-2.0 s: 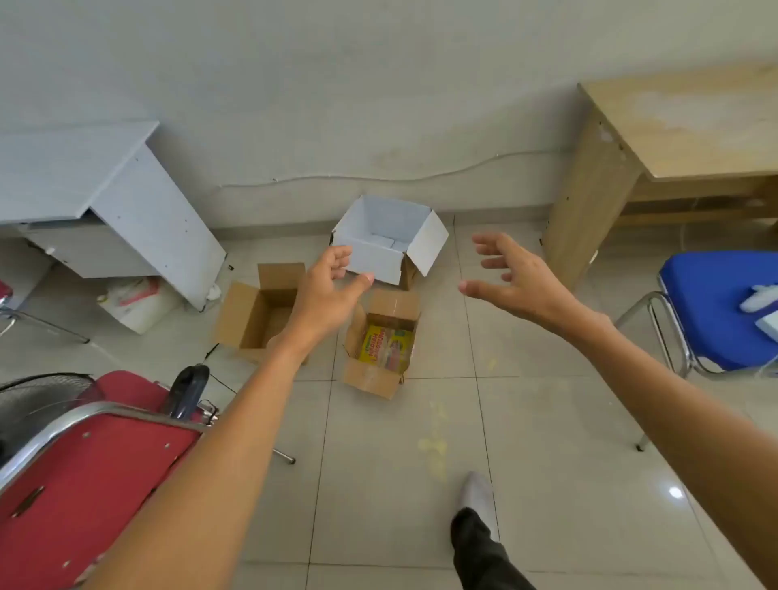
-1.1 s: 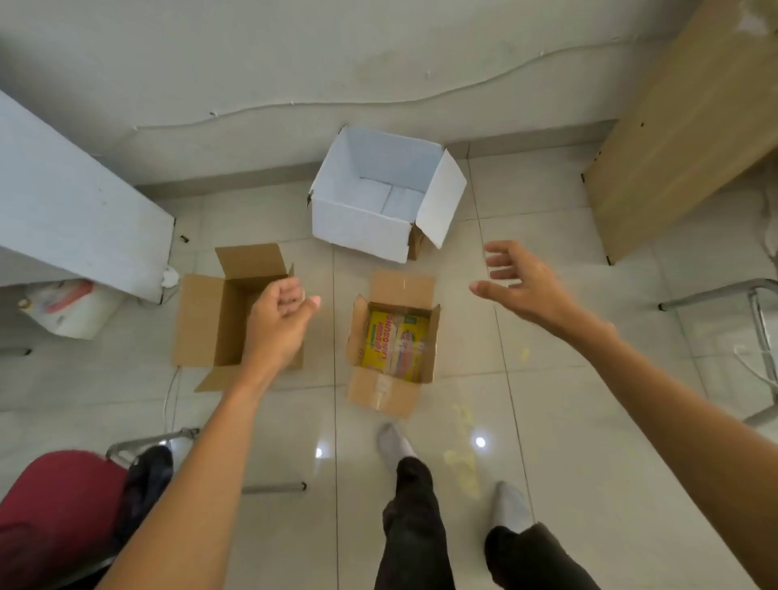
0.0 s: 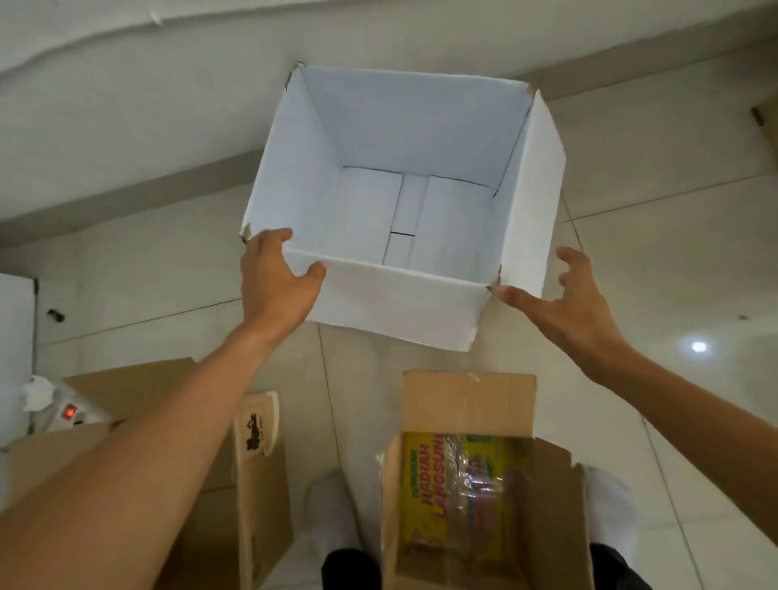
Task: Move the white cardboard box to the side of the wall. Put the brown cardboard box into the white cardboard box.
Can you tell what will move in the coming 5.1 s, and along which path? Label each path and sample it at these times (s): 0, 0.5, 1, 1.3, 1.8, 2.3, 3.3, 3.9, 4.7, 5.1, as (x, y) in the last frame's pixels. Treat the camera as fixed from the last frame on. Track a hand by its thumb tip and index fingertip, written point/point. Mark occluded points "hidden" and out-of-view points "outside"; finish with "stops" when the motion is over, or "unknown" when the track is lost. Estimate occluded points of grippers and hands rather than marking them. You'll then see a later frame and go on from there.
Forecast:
white cardboard box: (401, 209) (407, 215) (408, 208) (414, 203) (413, 198) (455, 189) stops
plain brown cardboard box: (188, 499) (188, 499) (188, 499) (188, 499) (188, 499) (188, 499) (192, 492) (189, 497) (213, 486) (215, 481)
left hand: (321, 261)/(288, 231) (283, 214)/(245, 201) (279, 230)/(275, 244) (298, 240)/(301, 255) (305, 231)/(282, 248) (239, 399)/(212, 381) (59, 577)/outside outside outside outside
right hand: (501, 285)/(556, 243) (485, 256)/(516, 230) (524, 230)/(527, 202) (540, 193)/(538, 170) (524, 174)/(567, 146) (360, 392)/(366, 352) (235, 537)/(247, 513) (203, 469)/(213, 454) outside/(268, 556) (316, 523)/(320, 478)

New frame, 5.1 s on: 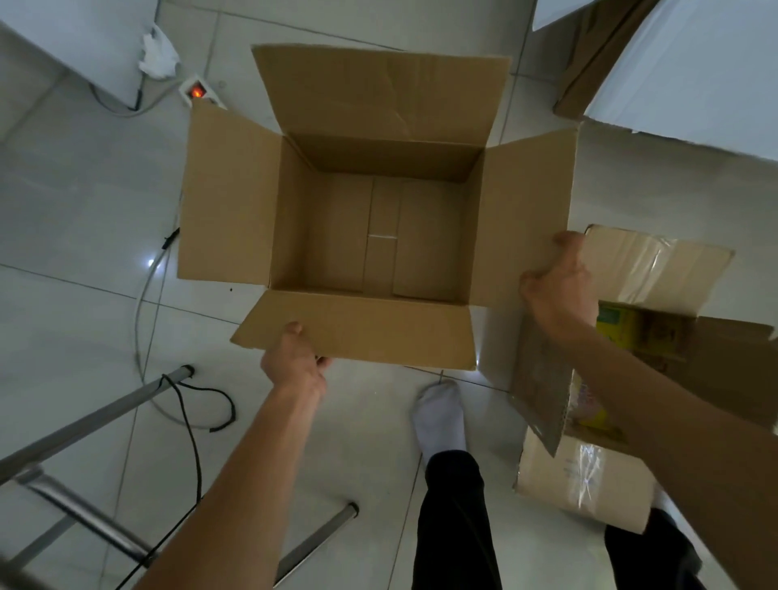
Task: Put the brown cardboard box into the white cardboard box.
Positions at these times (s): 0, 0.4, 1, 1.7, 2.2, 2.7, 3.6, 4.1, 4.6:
plain brown cardboard box: (379, 219) (374, 218) (371, 217) (363, 214) stops
small cardboard box with yellow printed interior: (626, 371) (626, 371) (626, 371) (626, 371) (626, 371) (634, 387) (669, 375) (651, 369) (664, 351)
left hand: (305, 321)/(297, 326) (293, 314)/(283, 316) (298, 308)/(288, 317) (450, 346)/(413, 378) (608, 350)/(534, 338) (563, 379)/(575, 405) (566, 380)/(506, 390) (574, 349)/(543, 326) (572, 363)/(562, 352)
right hand: (537, 279)/(555, 240) (536, 282)/(551, 249) (542, 283)/(554, 247) (698, 317)/(710, 294) outside (768, 395)/(770, 389) outside (754, 459)/(763, 452) outside

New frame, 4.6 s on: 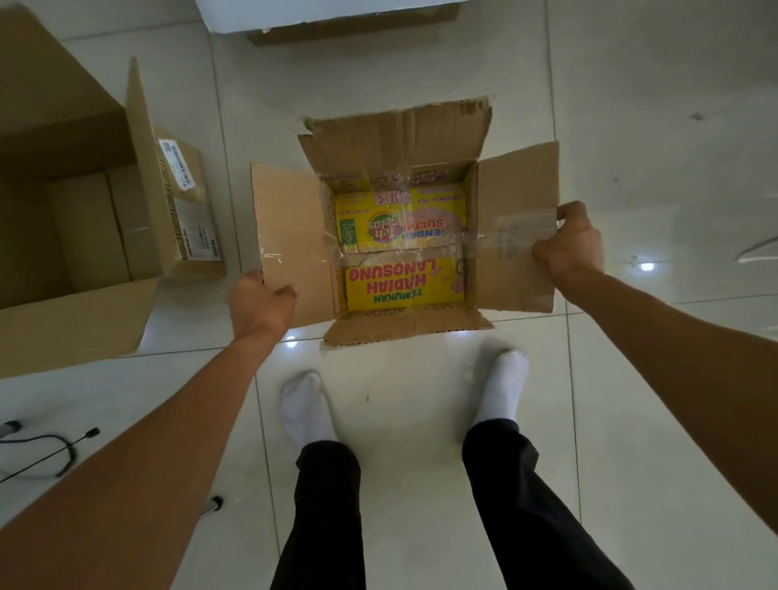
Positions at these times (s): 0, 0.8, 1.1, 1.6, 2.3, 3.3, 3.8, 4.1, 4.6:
plain brown cardboard box: (75, 213) (75, 213) (75, 213) (75, 213) (75, 213) (25, 197) outside outside hidden
left hand: (293, 287)/(286, 280) (291, 292)/(279, 287) (273, 291)/(236, 273) (132, 290)/(140, 302) outside outside outside unknown
right hand: (541, 243)/(553, 217) (531, 247)/(556, 209) (508, 224)/(533, 168) (282, 219)/(295, 189) (127, 206)/(179, 166) (78, 163)/(105, 175) outside unknown

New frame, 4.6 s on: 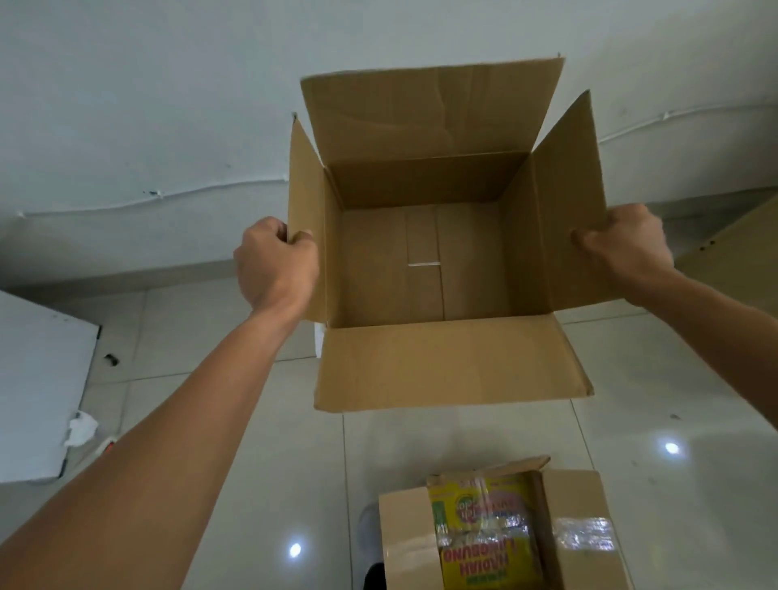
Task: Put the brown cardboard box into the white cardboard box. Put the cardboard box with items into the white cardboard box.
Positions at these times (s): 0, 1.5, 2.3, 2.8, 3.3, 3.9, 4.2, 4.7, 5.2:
plain brown cardboard box: (432, 243) (435, 279) (442, 286) stops
small cardboard box with yellow printed interior: (492, 532) (492, 532) (492, 532) (492, 532) (492, 532) (496, 540) (505, 548) (531, 553) (501, 386)
left hand: (300, 231)/(292, 252) (359, 276)/(356, 282) (367, 301)/(354, 289) (411, 432)/(386, 406) (425, 556)/(388, 536) (416, 571)/(394, 560) (438, 569)/outside (445, 587)/outside (400, 412)/(390, 444)
right hand: (572, 224)/(580, 226) (508, 265)/(515, 269) (522, 278)/(524, 261) (552, 391)/(551, 375) (594, 546)/(597, 517) (601, 569)/(614, 550) (597, 561)/(590, 554) (659, 551)/(652, 555) (644, 367)/(633, 372)

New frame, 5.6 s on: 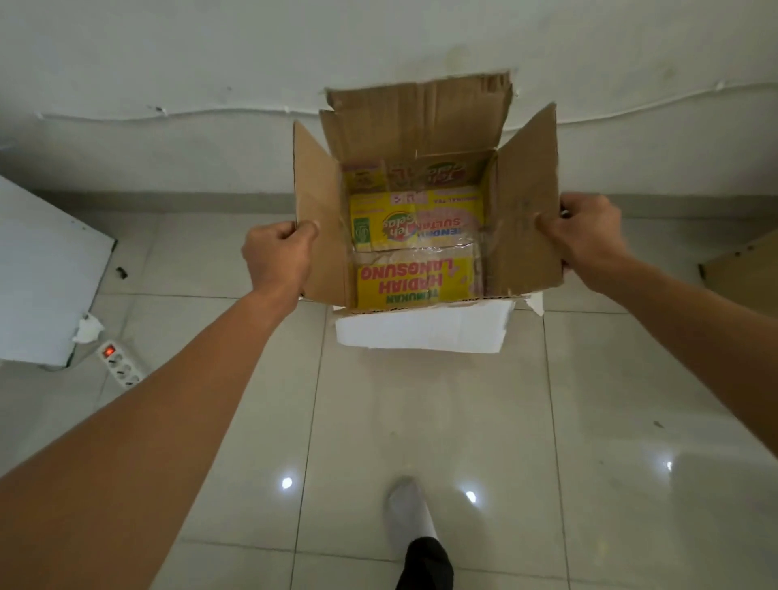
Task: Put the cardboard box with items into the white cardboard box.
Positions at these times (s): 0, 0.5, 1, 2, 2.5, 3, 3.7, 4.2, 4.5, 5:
small cardboard box with yellow printed interior: (419, 225) (420, 202) (417, 225) (411, 246) stops
left hand: (317, 224)/(309, 251) (334, 188)/(327, 214) (351, 223)/(346, 234) (366, 252)/(361, 239) (380, 258)/(361, 258) (417, 302)/(414, 286) (376, 255)/(359, 217) (364, 274)/(360, 232) (359, 264)/(360, 220) (344, 253)/(333, 259)
right hand: (543, 215)/(535, 220) (516, 196)/(511, 204) (489, 225)/(487, 234) (464, 249)/(469, 220) (457, 263)/(459, 247) (463, 286)/(465, 272) (424, 205)/(428, 187) (470, 284)/(462, 257) (477, 271)/(476, 257) (502, 264)/(532, 240)

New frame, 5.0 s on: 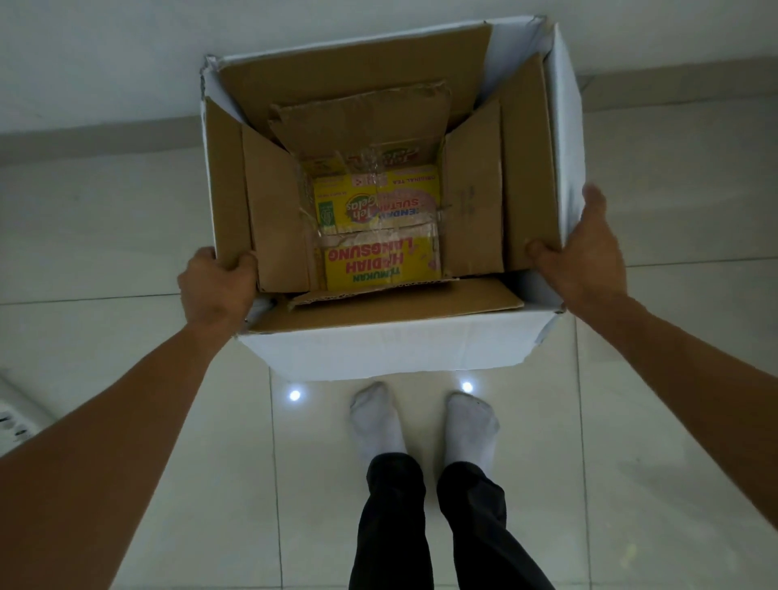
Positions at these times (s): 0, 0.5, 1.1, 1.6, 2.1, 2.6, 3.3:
white cardboard box: (399, 341) (409, 344) (566, 398) outside outside outside outside
plain brown cardboard box: (365, 67) (376, 65) (591, 83) outside outside outside outside
small cardboard box with yellow printed interior: (374, 209) (379, 210) (518, 241) (728, 268) outside outside outside
left hand: (248, 251)/(235, 258) (255, 259)/(256, 264) (407, 287)/(407, 299) (666, 329)/(658, 340) (741, 298)/(732, 299) (761, 297)/(740, 300) outside/(756, 264)
right hand: (529, 242)/(584, 189) (536, 243)/(549, 236) (727, 292)/(726, 283) outside outside outside outside

